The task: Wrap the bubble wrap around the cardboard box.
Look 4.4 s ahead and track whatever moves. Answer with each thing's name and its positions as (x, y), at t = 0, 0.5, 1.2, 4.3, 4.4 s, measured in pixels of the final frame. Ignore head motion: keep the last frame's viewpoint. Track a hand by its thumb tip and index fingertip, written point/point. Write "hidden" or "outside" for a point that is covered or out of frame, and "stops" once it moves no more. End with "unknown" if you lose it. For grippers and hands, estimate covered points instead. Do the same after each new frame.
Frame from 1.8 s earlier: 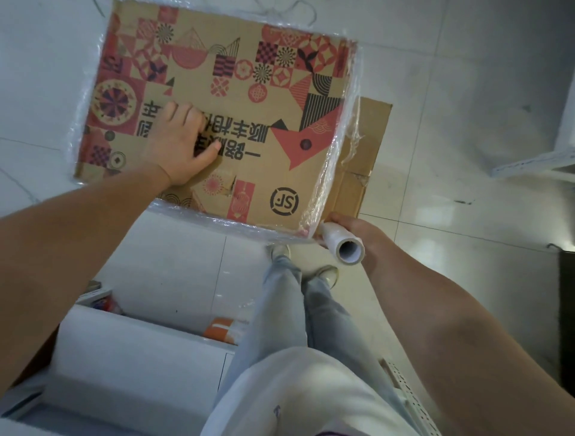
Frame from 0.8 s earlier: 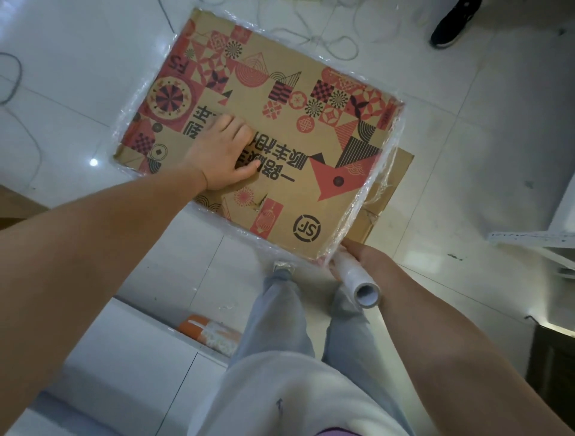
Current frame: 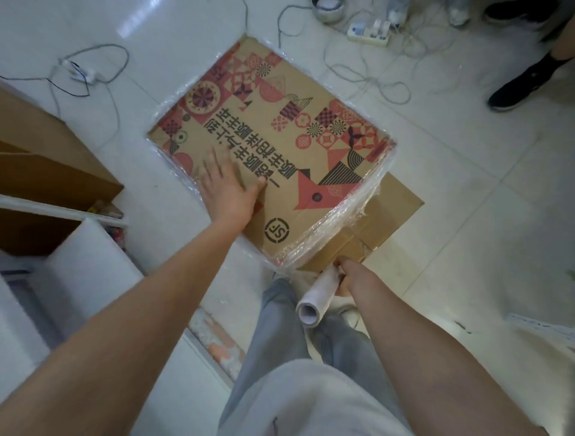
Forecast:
roll of clear plastic wrap: (320, 294) (327, 304) (355, 282) hidden (354, 293)
left hand: (264, 176)/(224, 144) (250, 200)/(226, 204) (241, 200)/(222, 243) (299, 178)/(278, 151) (297, 178)/(277, 153)

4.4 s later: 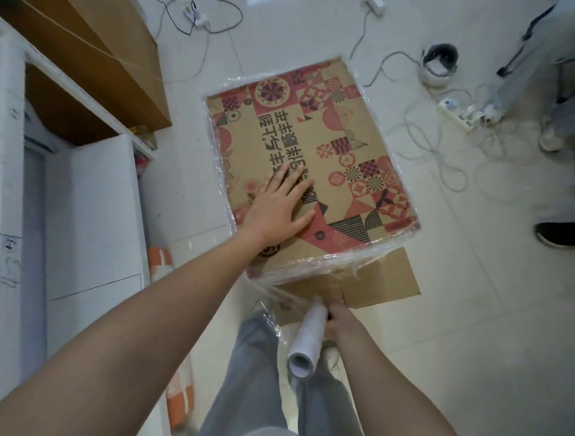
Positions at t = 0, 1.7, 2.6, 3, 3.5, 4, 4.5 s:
roll of clear plastic wrap: (309, 338) (371, 315) (375, 317) (374, 335) (376, 291) (382, 303) (415, 296)
right hand: (326, 290)/(323, 272) (375, 297)/(362, 300) (382, 282)/(370, 290) (386, 275)/(375, 294) (374, 275)/(372, 291) (370, 263)/(366, 282) (390, 265)/(394, 279)

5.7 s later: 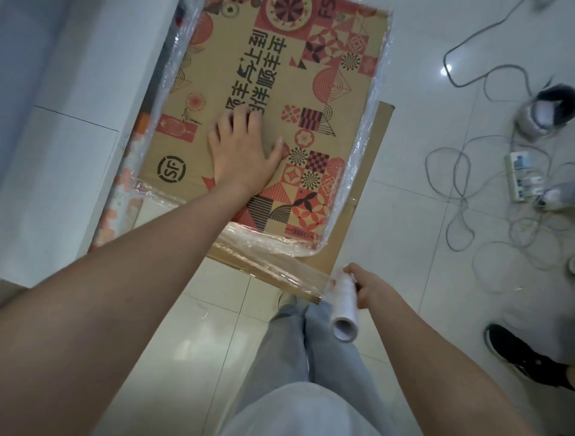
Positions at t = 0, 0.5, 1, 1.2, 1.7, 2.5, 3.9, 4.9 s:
roll of clear plastic wrap: (345, 306) (370, 287) (370, 250) (360, 235) (367, 231) (386, 224) (388, 215) (403, 174)
left hand: (277, 137)/(254, 119) (278, 140)/(256, 127) (274, 142)/(251, 130) (273, 141)/(249, 128) (273, 142)/(251, 130) (273, 143)/(252, 129) (270, 106)/(251, 118) (271, 111)/(255, 122)
right hand: (340, 275)/(336, 285) (350, 260)/(351, 265) (354, 231)/(357, 234) (352, 214)/(346, 228) (346, 202)/(346, 216) (362, 197)/(365, 204) (367, 180)/(367, 188) (370, 164)/(379, 170)

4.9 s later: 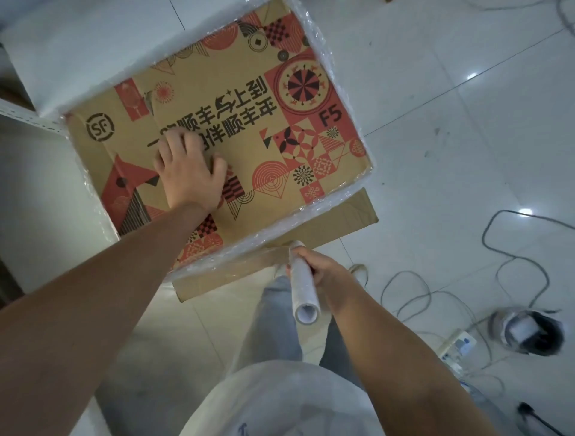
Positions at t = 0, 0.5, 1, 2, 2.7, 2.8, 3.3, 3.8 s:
roll of clear plastic wrap: (303, 283) (313, 275) (331, 265) (355, 250) (375, 226) (374, 222) (384, 221) (397, 215)
left hand: (214, 154)/(197, 150) (207, 152)/(191, 149) (207, 152)/(192, 150) (215, 146)/(195, 137) (261, 106)/(204, 128) (260, 104)/(202, 128) (258, 106)/(205, 130) (259, 104)/(210, 130)
right hand: (289, 252)/(292, 262) (297, 243)/(304, 254) (322, 228)/(323, 244) (332, 216)/(338, 228) (368, 206)/(367, 211) (366, 204)/(371, 208) (361, 187)/(365, 204) (366, 179)/(376, 195)

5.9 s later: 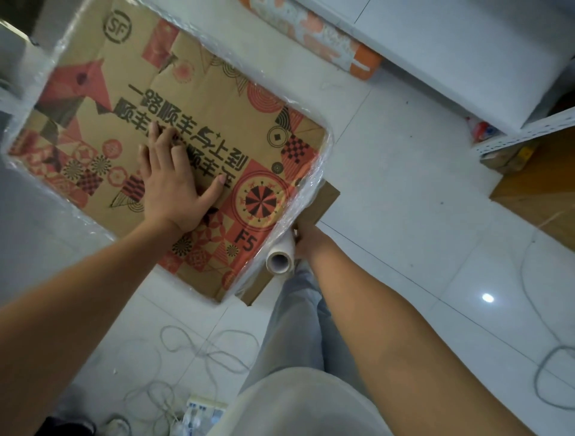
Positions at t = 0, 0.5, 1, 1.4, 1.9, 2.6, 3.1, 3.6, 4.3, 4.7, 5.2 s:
roll of clear plastic wrap: hidden (308, 266) (316, 264) (329, 252) (337, 251) (345, 230) (350, 230) (358, 216) (342, 194) (354, 182) (343, 168)
left hand: (223, 170)/(184, 157) (223, 172)/(182, 148) (226, 117)/(201, 134) (229, 117)/(206, 135) (228, 122)/(203, 143) (229, 123)/(210, 142) (232, 123)/(214, 142) (229, 125)/(214, 145) (229, 130)/(212, 148) stops

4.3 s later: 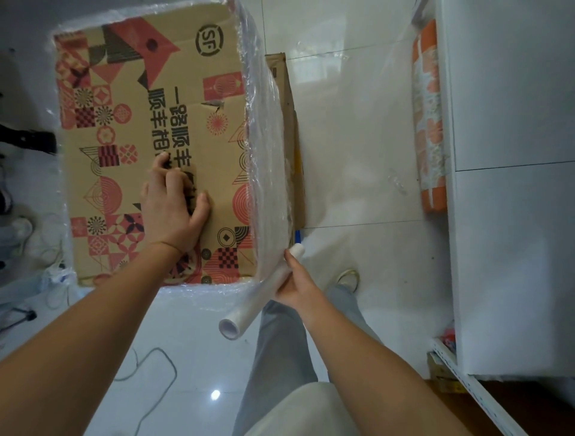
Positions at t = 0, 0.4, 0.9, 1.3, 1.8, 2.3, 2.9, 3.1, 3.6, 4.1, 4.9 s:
roll of clear plastic wrap: (261, 294) (278, 297) (285, 278) (298, 291) (306, 260) (283, 248) (286, 235) (299, 226) (307, 212) (291, 200) (314, 183)
left hand: (202, 192)/(184, 186) (201, 192)/(185, 188) (201, 191)/(184, 190) (200, 191)/(185, 189) (203, 191)/(186, 191) (200, 190)/(184, 170) (192, 130)/(169, 146) (192, 130)/(172, 146) (191, 130)/(173, 146) (194, 131)/(177, 150) (193, 131)/(176, 153)
right hand: (276, 248)/(273, 256) (290, 262)/(281, 264) (286, 253)/(288, 258) (286, 269)/(290, 274) (304, 233)/(303, 241) (268, 212)/(273, 234) (273, 195)/(281, 212) (284, 192)/(288, 210) (288, 184)/(289, 194) (275, 169)/(282, 181) (293, 140)/(302, 164)

